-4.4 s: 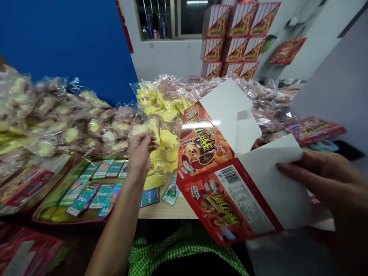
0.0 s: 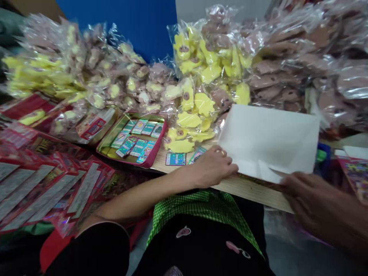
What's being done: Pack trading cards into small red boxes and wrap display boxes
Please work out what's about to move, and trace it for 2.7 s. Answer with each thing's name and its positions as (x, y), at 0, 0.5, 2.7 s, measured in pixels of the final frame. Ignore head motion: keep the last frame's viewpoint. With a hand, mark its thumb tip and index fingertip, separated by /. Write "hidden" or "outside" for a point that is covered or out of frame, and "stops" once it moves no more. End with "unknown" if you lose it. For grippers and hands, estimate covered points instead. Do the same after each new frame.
stack of small red boxes: (55, 192) (55, 192) outside
blue trading card: (176, 159) (179, 159) (134, 184)
left hand: (227, 173)/(229, 174) (178, 166)/(181, 164) outside
right hand: (277, 189)/(274, 195) (206, 174)/(197, 168) (41, 172)/(55, 170)

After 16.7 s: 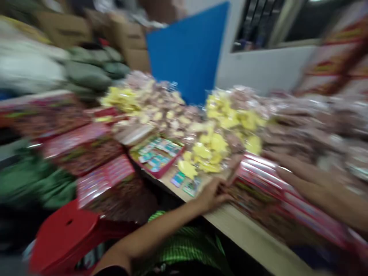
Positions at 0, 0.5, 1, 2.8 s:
red and white cardboard display box: (276, 207) (274, 206) (272, 204) (260, 219)
stack of small red boxes: (267, 178) (284, 184) (284, 186) (270, 189)
left hand: (229, 191)/(226, 185) (234, 195)/(230, 185) (229, 196)/(231, 188) (241, 166)/(225, 181)
right hand: (258, 173)/(250, 160) (278, 207)/(245, 174) (275, 214)/(241, 178) (342, 222)/(312, 209)

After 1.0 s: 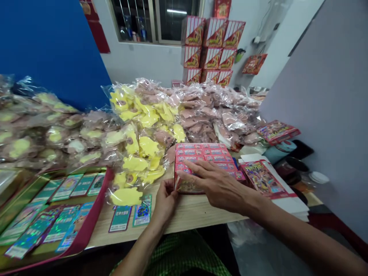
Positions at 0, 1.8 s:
red and white cardboard display box: (204, 178) (203, 203)
stack of small red boxes: (204, 159) (199, 172)
left hand: (176, 194)/(175, 184) (171, 167)/(166, 188)
right hand: (208, 186)/(177, 175) (235, 169)/(221, 168)

